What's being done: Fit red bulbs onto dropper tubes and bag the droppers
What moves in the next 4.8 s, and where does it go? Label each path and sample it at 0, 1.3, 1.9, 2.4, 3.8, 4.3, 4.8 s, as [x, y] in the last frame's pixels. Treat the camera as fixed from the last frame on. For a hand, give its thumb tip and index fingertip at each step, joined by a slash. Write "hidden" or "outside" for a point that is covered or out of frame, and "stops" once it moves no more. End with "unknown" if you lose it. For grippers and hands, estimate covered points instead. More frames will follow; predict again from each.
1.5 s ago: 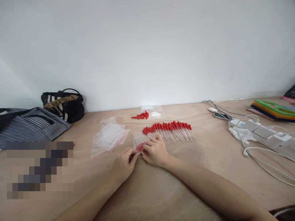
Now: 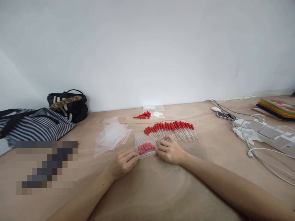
clear zip bag of red droppers: [145, 144] [145, 144] [145, 144] [144, 144] [137, 134] stops
clear zip bag: hidden hidden hidden hidden hidden [115, 132] [154, 158]
left hand: [138, 158]/[140, 160] [138, 157]/[141, 158] [144, 155]/[147, 155] [147, 154]/[148, 156] [135, 138]/[135, 133] [115, 133]/[116, 136] [150, 168]/[155, 154]
right hand: [157, 150]/[159, 152] [156, 150]/[158, 153] [152, 152]/[155, 155] [152, 153]/[154, 157] [153, 139]/[155, 140] [159, 140]/[160, 143] [175, 143]/[176, 146]

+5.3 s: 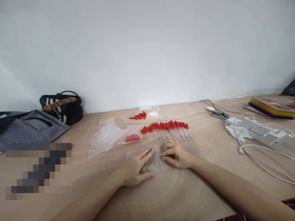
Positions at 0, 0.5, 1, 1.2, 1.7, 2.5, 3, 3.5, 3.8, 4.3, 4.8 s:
clear zip bag: [146, 160] [144, 160] [143, 159] [143, 159] [143, 159] [142, 158] [143, 158] [144, 158] [145, 158] [149, 158] [152, 157]
dropper with red bulb: hidden hidden hidden hidden [169, 132] [168, 143] [157, 155] [151, 159] [147, 162] [151, 160] [151, 160]
left hand: [152, 176]/[156, 151] [151, 175]/[151, 146] [154, 169]/[152, 147] [153, 169]/[152, 146] [154, 168]/[152, 147] [153, 167]/[152, 147] [153, 166]/[152, 146] [155, 167]/[154, 147] [156, 168]/[156, 146] [142, 169]/[147, 154] [145, 168]/[150, 153]
right hand: [163, 159]/[161, 159] [163, 188]/[149, 169] [164, 143]/[164, 144] [167, 129]/[168, 126] [167, 131]/[166, 127] [169, 139]/[172, 130] [161, 156]/[161, 154] [159, 158]/[160, 154] [154, 161]/[159, 155] [165, 150]/[167, 147] [167, 134]/[168, 135]

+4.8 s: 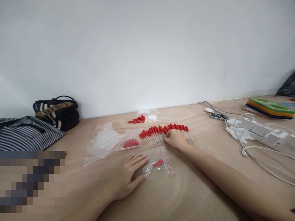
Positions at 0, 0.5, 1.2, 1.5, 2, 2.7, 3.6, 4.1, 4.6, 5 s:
dropper with red bulb: [166, 136] [164, 131] [171, 145] [167, 149] [177, 147] [169, 152] [150, 162] stops
dropper with red bulb: hidden hidden hidden hidden hidden hidden [189, 135] [190, 134] [195, 133] [188, 135]
right hand: [167, 138]/[168, 139] [169, 133]/[169, 137] [173, 137]/[175, 141] [163, 148]/[163, 150] [180, 146]/[178, 148] [170, 156]/[167, 154] [157, 156]/[160, 157] [187, 129]/[188, 128] [192, 130]/[195, 124] [185, 132]/[187, 120]

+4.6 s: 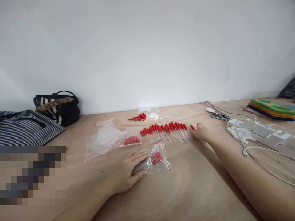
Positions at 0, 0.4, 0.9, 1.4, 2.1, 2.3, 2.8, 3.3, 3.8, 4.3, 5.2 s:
dropper with red bulb: [195, 132] [189, 133] [173, 147] [165, 155] [153, 166] [151, 164] [152, 164] [152, 164] [152, 164] [152, 164] hidden
dropper with red bulb: hidden hidden hidden hidden hidden [188, 132] [188, 133] [188, 129] [173, 145] [166, 158] [148, 168]
right hand: [192, 129]/[195, 124] [186, 131]/[188, 119] [173, 142]/[174, 137] [169, 150]/[168, 148] [163, 165]/[165, 163] [160, 163]/[164, 161] [185, 131]/[188, 128] [184, 128]/[186, 120] [173, 140]/[173, 135] [172, 159]/[174, 155] [158, 168]/[161, 167]

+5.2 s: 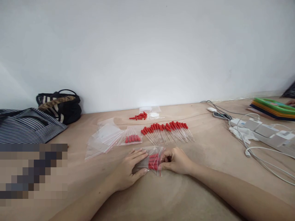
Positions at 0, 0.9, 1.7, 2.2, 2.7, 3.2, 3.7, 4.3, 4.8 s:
clear zip bag: [148, 160] [154, 157] [153, 157] [154, 157] [154, 157] [154, 157] [153, 156] [154, 157] [157, 163]
dropper with red bulb: hidden [184, 132] [189, 129] [192, 125] [176, 139] [167, 143] [160, 147] [153, 154] hidden
right hand: [158, 167]/[161, 165] [180, 133]/[180, 134] [187, 129]/[187, 129] [187, 128]/[188, 123] [174, 136]/[179, 133] [171, 138]/[170, 141] [164, 146]/[165, 147] [161, 150]/[159, 147] [168, 159]/[161, 152]

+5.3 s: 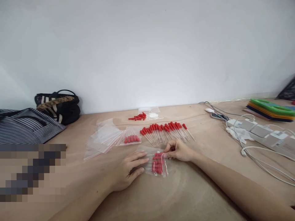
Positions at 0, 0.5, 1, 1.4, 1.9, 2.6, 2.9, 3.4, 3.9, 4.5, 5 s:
clear zip bag: [153, 161] [149, 158] [150, 155] [147, 159] [145, 153] [146, 154] [146, 153] [145, 152] [145, 153] [144, 154] [136, 154]
left hand: [142, 169]/[150, 161] [137, 160]/[145, 155] [138, 160]/[144, 157] [146, 188]/[149, 171] [143, 172]/[143, 169] [137, 168]/[143, 167] [139, 167]/[143, 168] [142, 165]/[146, 165] [144, 165]/[147, 167] [144, 167]/[142, 162] [123, 162]/[131, 155]
right hand: [163, 158]/[166, 156] [162, 160]/[161, 158] [165, 157]/[166, 157] [164, 179]/[158, 159] [161, 160]/[157, 159] [160, 158]/[160, 160] [158, 159]/[159, 161] [153, 160]/[154, 162] [150, 163]/[151, 165] [160, 154]/[160, 157] [168, 158]/[167, 156]

